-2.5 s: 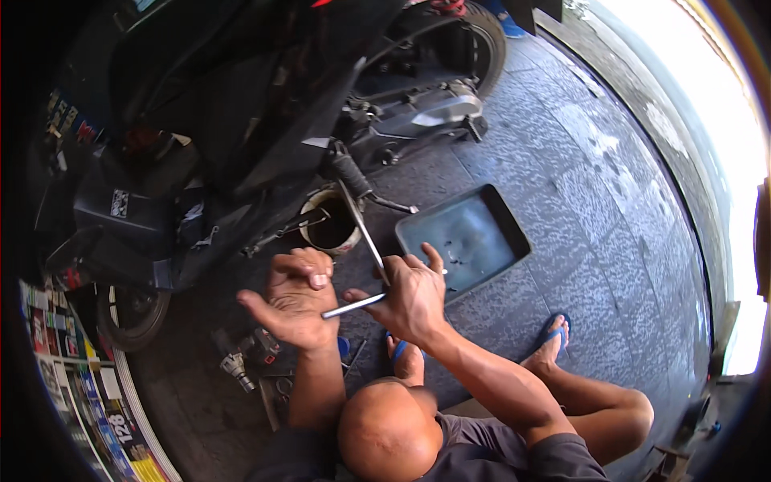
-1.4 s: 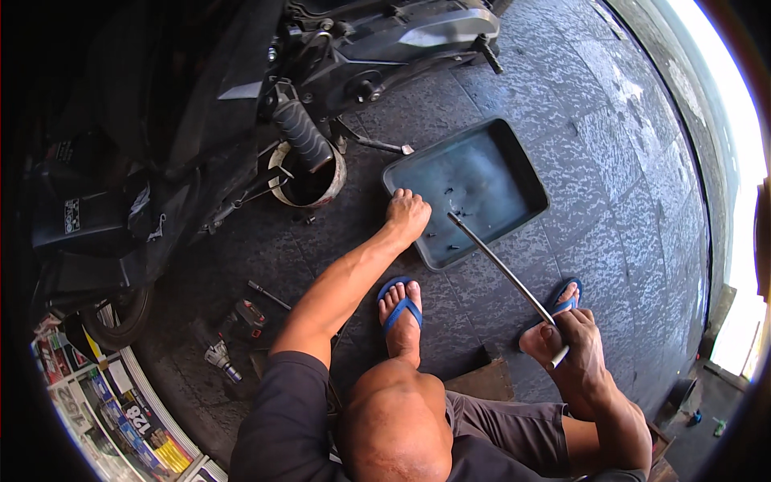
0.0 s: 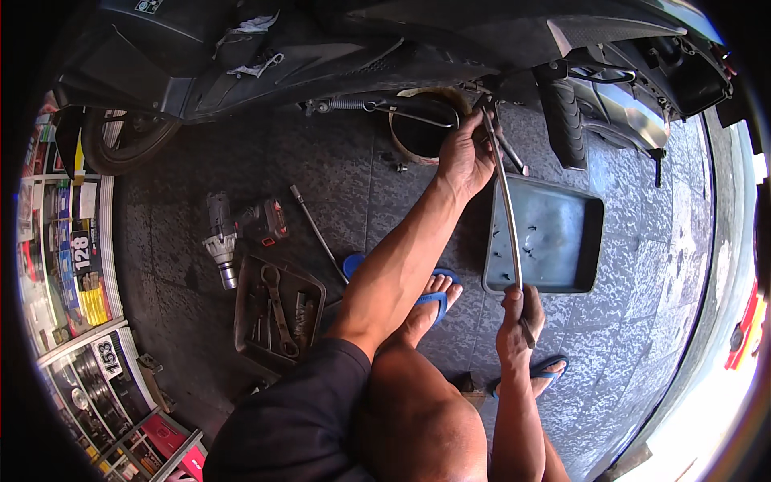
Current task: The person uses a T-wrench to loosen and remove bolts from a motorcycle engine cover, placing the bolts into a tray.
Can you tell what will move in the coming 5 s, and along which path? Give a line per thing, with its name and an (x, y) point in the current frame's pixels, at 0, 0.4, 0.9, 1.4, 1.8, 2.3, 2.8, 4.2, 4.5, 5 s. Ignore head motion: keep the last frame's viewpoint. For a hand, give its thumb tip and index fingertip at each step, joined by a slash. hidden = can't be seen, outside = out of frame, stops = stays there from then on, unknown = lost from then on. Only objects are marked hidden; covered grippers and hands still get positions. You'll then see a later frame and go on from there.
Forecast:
silver T-handle socket wrench: (511, 223) (499, 207) (490, 203) (491, 198) (491, 199) (488, 197) (497, 203) (484, 195) (491, 198) (502, 197)
left hand: (477, 111)/(488, 116) (467, 97)/(482, 99) (471, 93)/(485, 95) (508, 249)/(509, 274) (514, 247)/(498, 275) (507, 219)/(496, 254) (500, 170)/(483, 180) (472, 79)/(468, 57) (473, 86)/(471, 60) (517, 235)/(511, 260)
right hand: (517, 286)/(509, 291) (501, 271)/(498, 270) (488, 267)/(480, 269) (500, 269)/(474, 274) (496, 302)/(513, 276) (509, 289)/(482, 297) (490, 262)/(500, 246) (477, 253)/(482, 245) (481, 252)/(477, 247) (512, 266)/(477, 259)

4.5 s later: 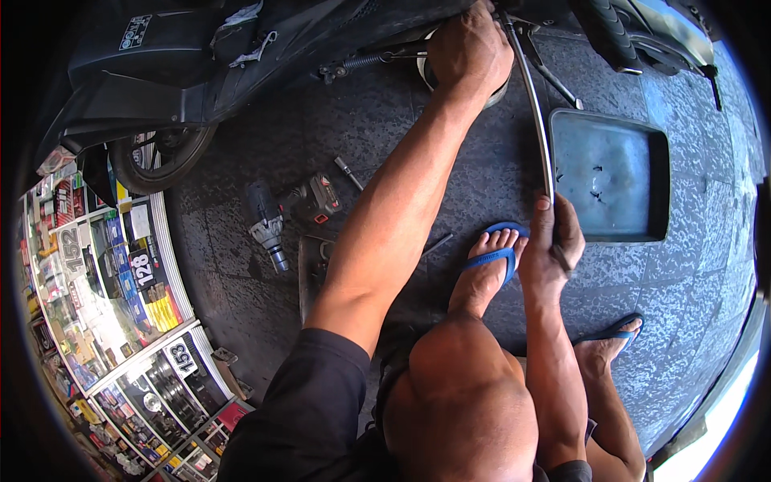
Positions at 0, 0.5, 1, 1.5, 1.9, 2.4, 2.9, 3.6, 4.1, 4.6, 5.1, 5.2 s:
silver T-handle socket wrench: (541, 135) (551, 131) (533, 122) (537, 122) (533, 123) (547, 123) (536, 119) (536, 115) (541, 119) (514, 157) (547, 152) (580, 159)
left hand: (489, 16)/outside (576, 175)/(574, 205) (563, 168)/(554, 197) (572, 184)/(560, 208) (569, 176)/(556, 199) (579, 156)/(570, 184) (568, 138)/(562, 167) (561, 125)/(555, 153) (555, 124)/(549, 151) (337, 157)/(453, 189) (513, 153)/(522, 160) (557, 187)/(553, 181)
right hand: (539, 199)/(535, 194) (576, 212)/(534, 208) (536, 268)/(542, 230) (566, 263)/(540, 232) (544, 263)/(549, 229) (541, 264)/(542, 229) (578, 256)/(587, 216) (593, 221)/(556, 232) (506, 229)/(574, 177) (479, 227)/(518, 220) (553, 222)/(567, 231) (582, 228)/(590, 237)

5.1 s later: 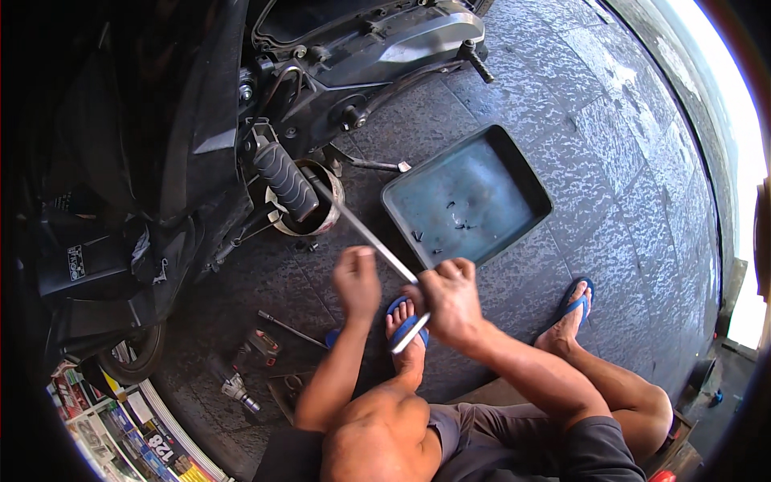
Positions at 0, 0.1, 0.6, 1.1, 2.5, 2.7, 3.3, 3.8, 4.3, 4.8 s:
silver T-handle socket wrench: (373, 243) (410, 225) (456, 199) (412, 216) (403, 192) (400, 190) (406, 190) (422, 189) (422, 200) (431, 194)
left hand: (356, 256)/(368, 255) (419, 249)/(414, 246) (407, 201)/(409, 208) (350, 144)/(355, 150) (321, 126)/(336, 129) (313, 126)/(331, 130) (322, 127)/(335, 127) (397, 161)/(420, 175) (432, 220)/(444, 245) (441, 226)/(450, 248)
right hand: (408, 290)/(425, 288) (442, 276)/(456, 276) (482, 256)/(489, 266) (452, 269)/(460, 272) (443, 230)/(450, 225) (444, 229)/(450, 223) (450, 227)/(458, 223) (451, 231)/(461, 239) (474, 278)/(470, 247) (486, 259)/(477, 247)

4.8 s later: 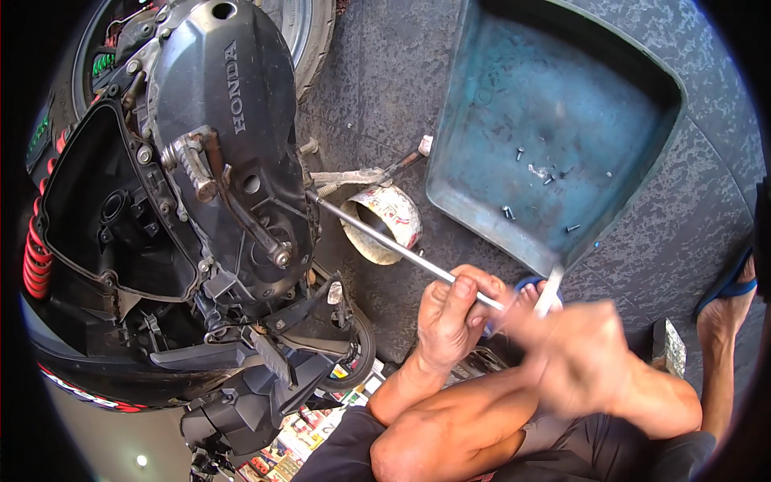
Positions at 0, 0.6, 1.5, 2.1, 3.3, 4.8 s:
silver T-handle socket wrench: (413, 257) (405, 261) (407, 255) (402, 256) (390, 262) (494, 282)
left hand: (456, 284)/(491, 298) (437, 267)/(465, 286) (446, 264)/(470, 282) (419, 251)/(450, 272) (412, 250)/(426, 258) (544, 320)/(524, 300)
right hand: (523, 336)/(519, 301) (530, 341)/(516, 297) (510, 353)/(487, 313) (517, 366)/(483, 329) (524, 314)/(523, 322) (571, 316)/(592, 311)

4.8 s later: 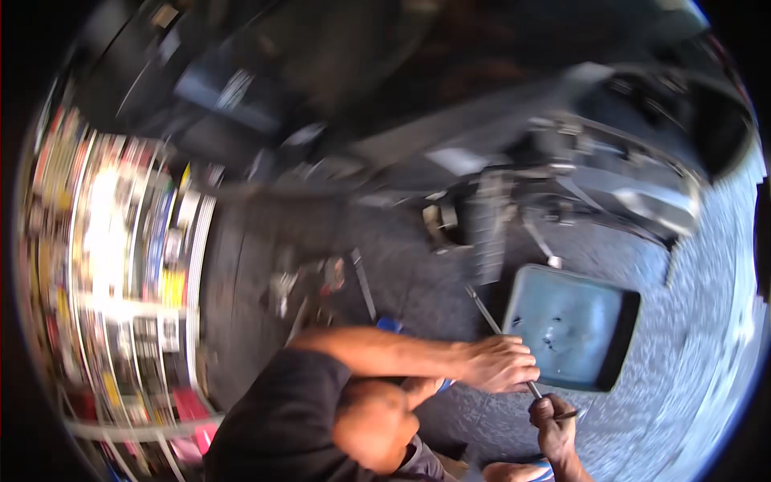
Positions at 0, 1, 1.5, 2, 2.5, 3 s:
silver T-handle socket wrench: (508, 347) (321, 358) stops
left hand: (521, 391)/(527, 374) (334, 336)/(334, 341) (369, 310)/(367, 310) (386, 294)/(382, 292) (406, 339)/(387, 317) (390, 334)/(369, 312)
right hand: (538, 401)/(534, 407) (617, 433)/(616, 433) (619, 430)/(620, 430) (622, 438)/(622, 439) (616, 420)/(615, 421) (616, 398)/(615, 397)

